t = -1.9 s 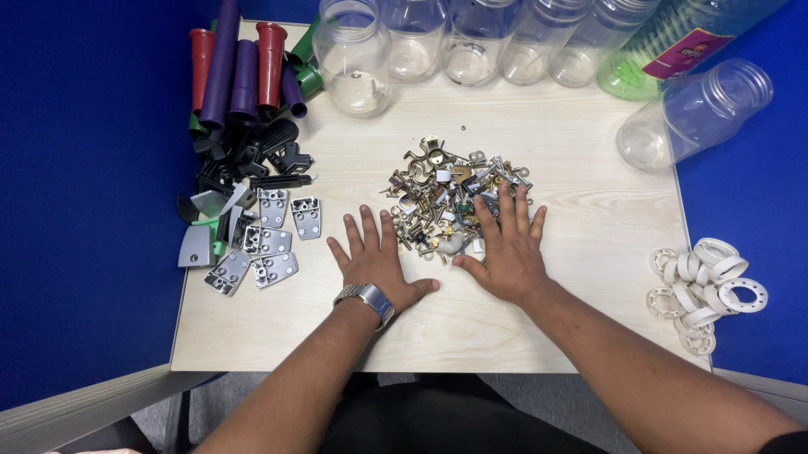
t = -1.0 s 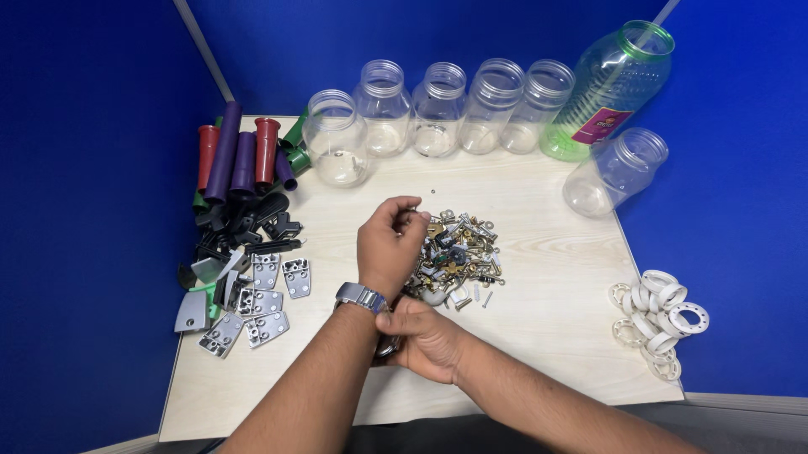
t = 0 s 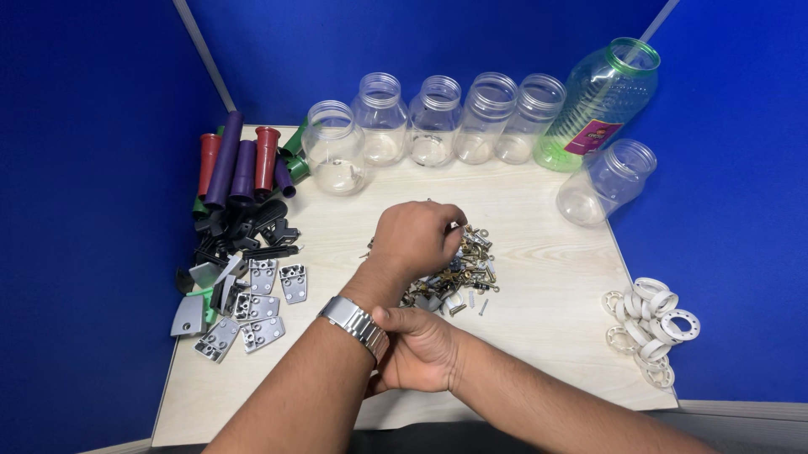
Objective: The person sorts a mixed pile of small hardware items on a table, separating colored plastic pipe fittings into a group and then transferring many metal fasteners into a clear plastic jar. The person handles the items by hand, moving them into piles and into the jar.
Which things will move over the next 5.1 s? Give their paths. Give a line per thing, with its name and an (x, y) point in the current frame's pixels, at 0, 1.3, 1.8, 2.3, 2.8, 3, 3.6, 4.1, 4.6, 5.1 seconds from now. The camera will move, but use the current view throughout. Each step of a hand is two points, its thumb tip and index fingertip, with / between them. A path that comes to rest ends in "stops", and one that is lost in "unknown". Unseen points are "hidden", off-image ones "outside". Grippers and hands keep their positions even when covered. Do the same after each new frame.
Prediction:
clear plastic jar: (335, 148) (340, 131) (336, 174) (354, 286) (399, 308) (401, 305) (387, 298) (375, 297) stops
left hand: (458, 232)/(456, 226) (361, 173)/(336, 120) (347, 192)/(341, 183) (369, 317)/(365, 307) (414, 338)/(375, 272) (427, 330)/(380, 260) (409, 328)/(376, 262) (415, 325)/(388, 256) stops
right hand: (381, 308)/(338, 329) (451, 346)/(455, 356) (452, 353)/(452, 357) (422, 357)/(437, 302) (386, 352)/(418, 280) (380, 351)/(419, 277) (455, 337)/(456, 322) (444, 342)/(446, 332) (459, 327)/(466, 311) (459, 328)/(458, 317)

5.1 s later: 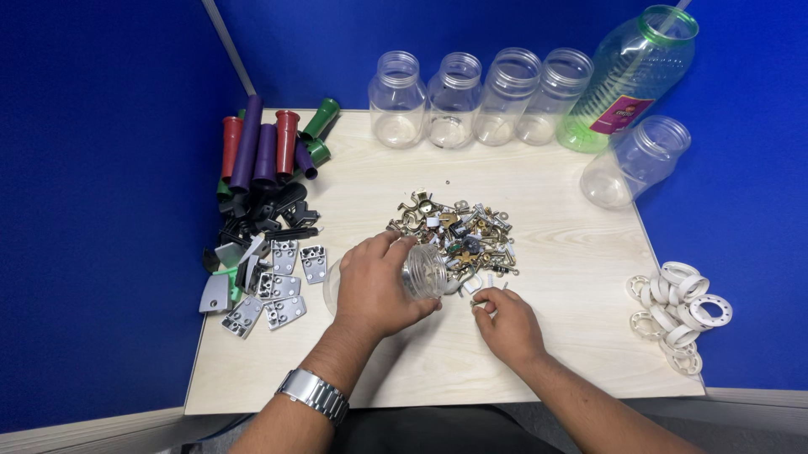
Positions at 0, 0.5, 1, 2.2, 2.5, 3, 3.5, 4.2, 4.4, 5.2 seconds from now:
clear plastic jar: (394, 276) (392, 275) (398, 281) (389, 276) (379, 271) (390, 268) stops
short steel bolt: (480, 304) (482, 309) (460, 278) (438, 268) hidden hidden hidden hidden hidden hidden
left hand: (435, 307)/(411, 239) (436, 307)/(412, 237) (435, 313)/(419, 240) (429, 306)/(409, 240) (421, 299)/(399, 232) (432, 299)/(400, 225) (428, 295)/(390, 219) (426, 293)/(390, 224) (429, 296)/(394, 225) (431, 297)/(398, 228)
right hand: (479, 311)/(478, 301) (476, 313)/(478, 307) (461, 287)/(460, 281) (444, 267)/(439, 261) (472, 265)/(469, 260) (497, 250)/(495, 228) (500, 272)/(494, 240) (516, 265)/(504, 250) (518, 260)/(505, 251) (508, 262)/(507, 260)

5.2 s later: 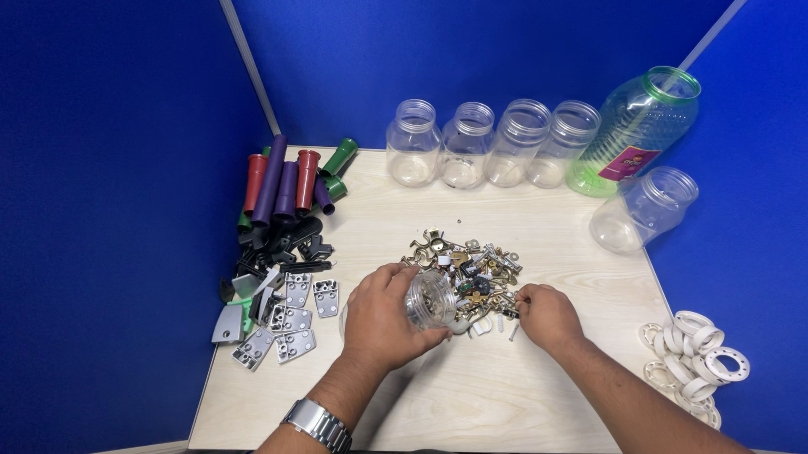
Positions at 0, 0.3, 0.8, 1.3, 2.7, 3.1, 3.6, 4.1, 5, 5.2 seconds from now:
small metal screw: (520, 300) (522, 300) (519, 303) (504, 298) (446, 322) (456, 313) hidden hidden hidden hidden
right hand: (522, 303)/(520, 301) (522, 305)/(523, 302) (513, 304)/(515, 304) (505, 298)/(504, 298) (453, 321)/(446, 318) (463, 322)/(461, 306) (483, 365)/(487, 344) (479, 365)/(481, 331) (485, 347)/(497, 351) (485, 345)/(500, 355)

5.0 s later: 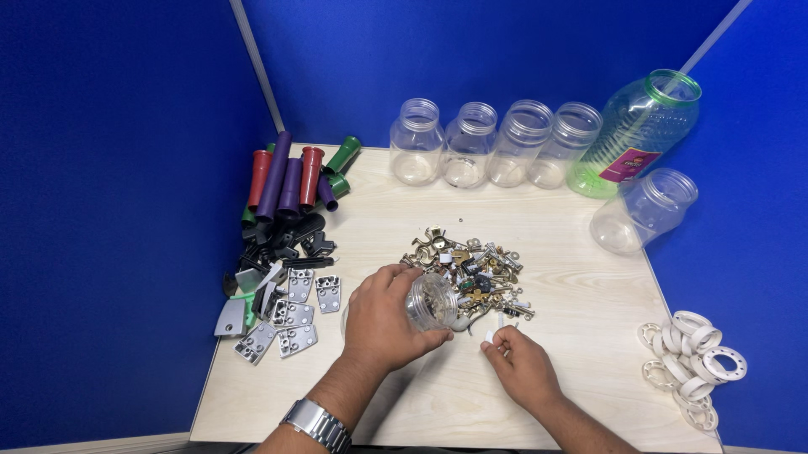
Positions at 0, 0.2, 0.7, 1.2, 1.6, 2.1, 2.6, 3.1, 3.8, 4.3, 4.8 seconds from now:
small silver screw: (490, 340) (493, 344) (497, 342) (463, 304) hidden hidden hidden hidden hidden hidden hidden
right hand: (485, 347)/(497, 351) (485, 344)/(500, 354) (486, 344)/(495, 346) (474, 315)/(479, 289) (499, 342)/(509, 307) (509, 340)/(507, 312) (509, 340)/(507, 317) (506, 339)/(507, 318) (508, 342)/(510, 326) (509, 342)/(509, 325) (513, 339)/(516, 329)

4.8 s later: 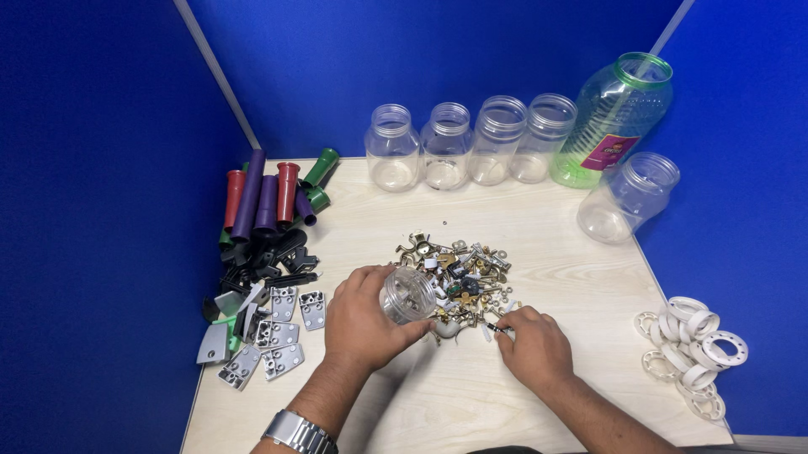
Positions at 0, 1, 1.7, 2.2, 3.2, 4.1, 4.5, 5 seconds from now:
long bolt with black end: (490, 325) (509, 305) (503, 272) (501, 291) (459, 288) (439, 304) (421, 305) hidden
right hand: (500, 337)/(503, 327) (530, 308)/(529, 305) (529, 285)/(525, 282) (534, 276)/(525, 280) (472, 273)/(477, 268) (436, 296)/(449, 296) (411, 305)/(416, 300) (441, 290)/(438, 288)

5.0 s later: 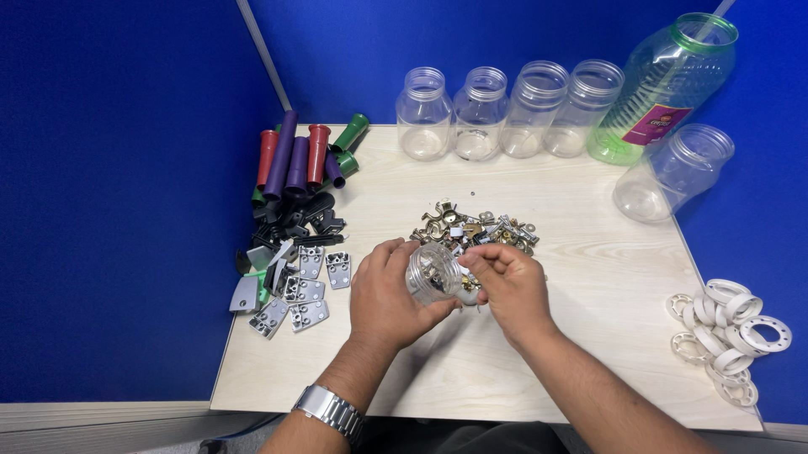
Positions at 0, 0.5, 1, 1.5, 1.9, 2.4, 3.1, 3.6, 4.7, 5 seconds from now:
long brass screw: hidden (532, 289) (532, 289) (534, 290) (532, 289) (531, 289) (533, 293) (532, 292) (496, 277) (474, 282)
right hand: (468, 258)/(465, 255) (539, 286)/(540, 281) (553, 301)/(554, 296) (548, 303)/(552, 299) (539, 312)/(540, 301) (536, 310)/(540, 305) (547, 315)/(550, 312) (550, 307)/(544, 300) (511, 290)/(508, 283) (493, 284)/(490, 283)

